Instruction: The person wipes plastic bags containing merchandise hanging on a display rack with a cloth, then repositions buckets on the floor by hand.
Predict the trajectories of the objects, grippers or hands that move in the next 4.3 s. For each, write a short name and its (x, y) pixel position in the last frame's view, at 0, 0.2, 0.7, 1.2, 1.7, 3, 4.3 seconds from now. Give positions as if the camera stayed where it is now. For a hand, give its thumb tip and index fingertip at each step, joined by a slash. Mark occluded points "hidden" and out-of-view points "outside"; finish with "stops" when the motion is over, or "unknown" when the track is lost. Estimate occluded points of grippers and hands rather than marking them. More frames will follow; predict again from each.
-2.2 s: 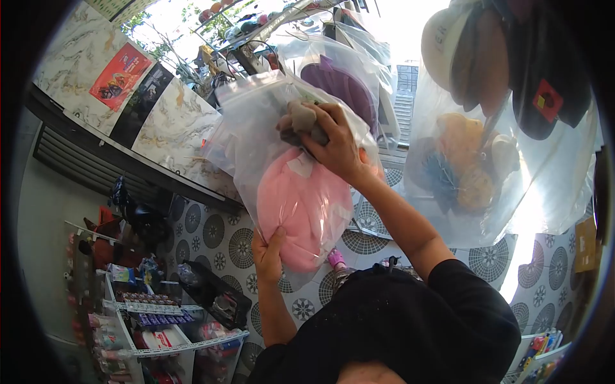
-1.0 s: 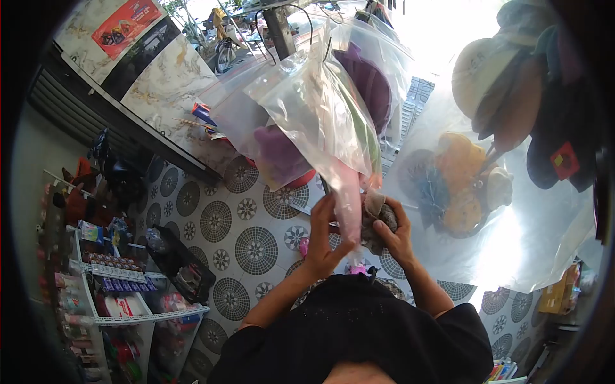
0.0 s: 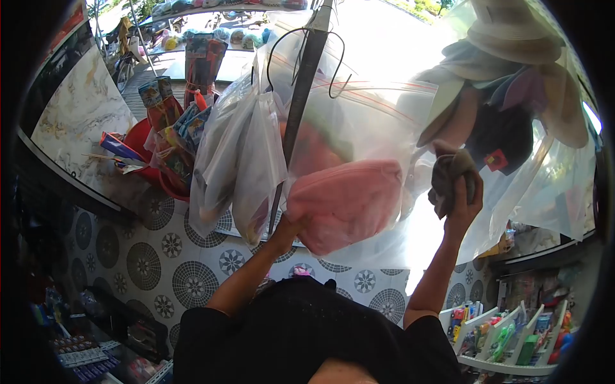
grey-brown cloth: (450, 180) (389, 155) (334, 222) (313, 234) (309, 239) (374, 202) (296, 251)
pink backpack in plastic bag: (346, 197) (339, 201) (321, 186) (328, 187) (323, 177) (329, 193) (348, 160)
left hand: (311, 215)/(311, 200) (311, 217)/(312, 208) (288, 203)/(293, 196) (275, 188)/(282, 183) (281, 200)/(284, 191) (288, 214)/(293, 207) (295, 237)/(306, 242)
right hand: (461, 178)/(468, 167) (393, 154)/(414, 136) (328, 225)/(350, 211) (307, 244)/(322, 226) (308, 239)/(323, 227) (373, 204)/(382, 194) (296, 249)/(303, 239)

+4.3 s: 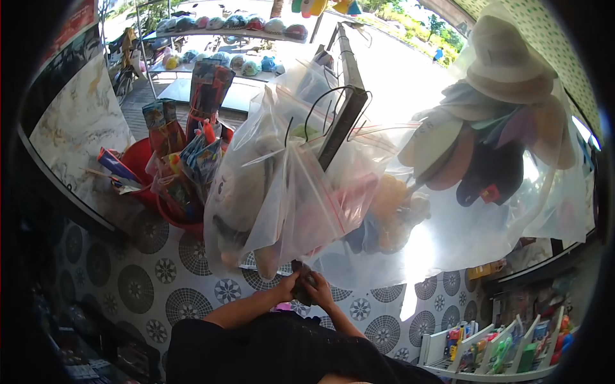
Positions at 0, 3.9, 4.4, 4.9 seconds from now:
grey-brown cloth: (302, 283) (290, 285) (213, 257) (203, 263)
red bucket full of packaged kites: (187, 197) (187, 197) (178, 184) (177, 189)
left hand: (300, 270)/(311, 275) (167, 242)/(168, 242) (179, 223)/(177, 224) (179, 224)/(178, 225)
right hand: (303, 282)/(309, 273) (299, 276)/(303, 275) (212, 253)/(219, 251) (203, 256)/(212, 258)

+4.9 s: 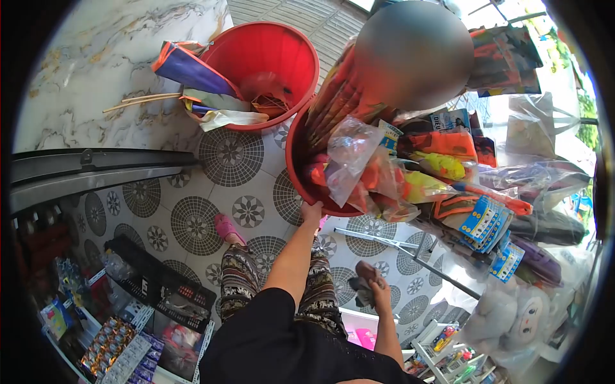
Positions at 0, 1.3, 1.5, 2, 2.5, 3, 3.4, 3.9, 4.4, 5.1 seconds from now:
grey-brown cloth: (364, 285) (304, 300) (294, 302) (323, 344) (347, 338) (373, 317) (381, 304) (356, 329) (378, 291) (393, 252)
red bucket full of packaged kites: (341, 158) (263, 192) (263, 192) (263, 192) (273, 196) (276, 189) (270, 188) (252, 160) (261, 155) (261, 155)
left hand: (322, 201)/(315, 198) (172, 265)/(172, 260) (179, 284)/(177, 277) (283, 330)/(284, 319) (311, 309)/(297, 292) (305, 292)/(298, 283) (292, 282)/(287, 278) (188, 268)/(189, 263) (367, 356)/(361, 332) unknown
right hand: (371, 281)/(373, 276) (294, 287)/(299, 275) (294, 298)/(298, 289) (337, 344)/(333, 332) (360, 335)/(359, 326) (381, 311)/(379, 307) (389, 299)/(389, 293) (356, 325)/(355, 320) (384, 286)/(383, 278) (391, 246)/(395, 236)

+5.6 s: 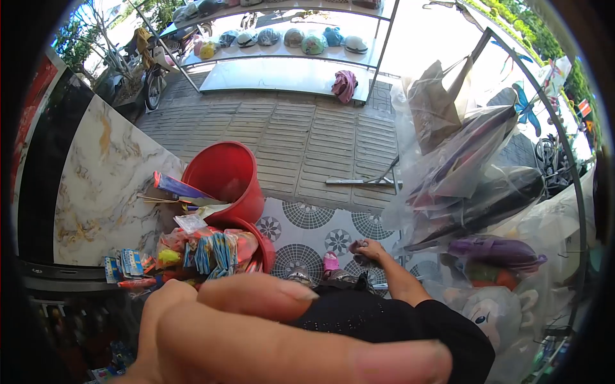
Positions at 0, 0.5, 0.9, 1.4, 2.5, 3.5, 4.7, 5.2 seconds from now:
grey-brown cloth: (360, 252) (370, 244) (339, 202) (309, 170) (347, 147) (370, 216) (415, 284) (465, 278)
purple backpack in plastic bag: (497, 252) (497, 252) (497, 252) (497, 252) (497, 252) (497, 252) (508, 262) (499, 238)
red bucket with a few kites: (223, 180) (223, 180) (222, 180) (225, 176) (257, 130) hidden hidden hidden
right hand: (357, 251)/(361, 244) (366, 241)/(373, 237) (335, 197)/(341, 197) (308, 166)/(310, 167) (351, 140)/(353, 140) (382, 222)/(379, 218) (411, 294)/(418, 288) (458, 274)/(468, 285)

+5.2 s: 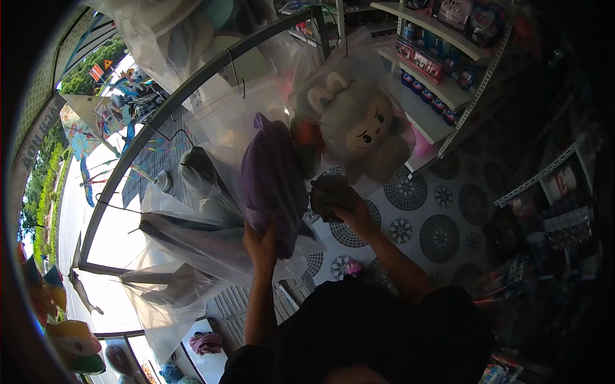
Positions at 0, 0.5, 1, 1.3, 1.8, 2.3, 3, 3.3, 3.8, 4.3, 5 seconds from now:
grey-brown cloth: (331, 196) (303, 252) (296, 168) (320, 229) (315, 220) (338, 219) (371, 218) (351, 201) (309, 177) (315, 221) (301, 199)
purple backpack in plastic bag: (273, 184) (271, 200) (271, 204) (258, 209) (245, 224) (263, 225) (265, 183) (256, 163) (267, 157) (271, 154) (277, 178)
left hand: (274, 218)/(261, 210) (252, 226)/(250, 217) (251, 225)/(250, 217) (236, 231)/(236, 221) (209, 244)/(212, 236) (217, 237)/(228, 233) (324, 219)/(299, 197) (318, 184)/(283, 174) (309, 201)/(298, 195) (281, 184)/(298, 175) (336, 214)/(345, 204)
right hand: (333, 208)/(333, 184) (300, 264)/(295, 246) (288, 187)/(292, 163) (319, 236)/(319, 223) (315, 225)/(313, 210) (310, 230)/(306, 217) (383, 223)/(373, 212) (355, 215)/(353, 192) (324, 195)/(307, 181) (332, 236)/(312, 219) (294, 222)/(286, 217)

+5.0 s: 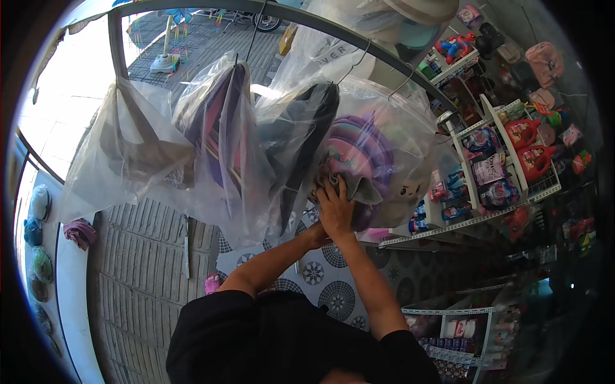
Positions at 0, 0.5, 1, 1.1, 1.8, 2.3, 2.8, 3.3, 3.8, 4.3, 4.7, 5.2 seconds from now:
grey-brown cloth: (346, 190) (310, 265) (287, 290) (281, 280) (234, 239) (203, 257) (161, 216) (110, 144) (112, 216) (170, 238) (238, 240) (151, 231)
purple backpack in plastic bag: (356, 163) (340, 147) stops
beige handbag in plastic bag: (144, 156) (144, 156) (144, 156) (144, 156) (144, 156) (125, 143) (124, 159) (98, 206) (79, 213) (113, 195) (116, 161) (163, 163)
left hand: (337, 221)/(343, 219) (272, 258)/(271, 259) (177, 204)/(173, 204) (178, 199)/(167, 194) (183, 197)/(135, 183) (166, 166)/(131, 158) (157, 215)/(118, 186) (71, 228)/(74, 217) (46, 239)/(50, 233) (107, 235)/(112, 222) (62, 174)/(44, 177) (127, 164)/(121, 142)
right hand: (322, 200)/(321, 192) (306, 270)/(314, 264) (282, 293)/(290, 285) (275, 287)/(281, 277) (233, 244)/(235, 235) (199, 261)/(204, 251) (154, 192)/(157, 175) (107, 158)/(115, 137) (120, 231)/(113, 211) (174, 244)/(172, 231) (235, 243)/(244, 230) (160, 244)/(153, 224)

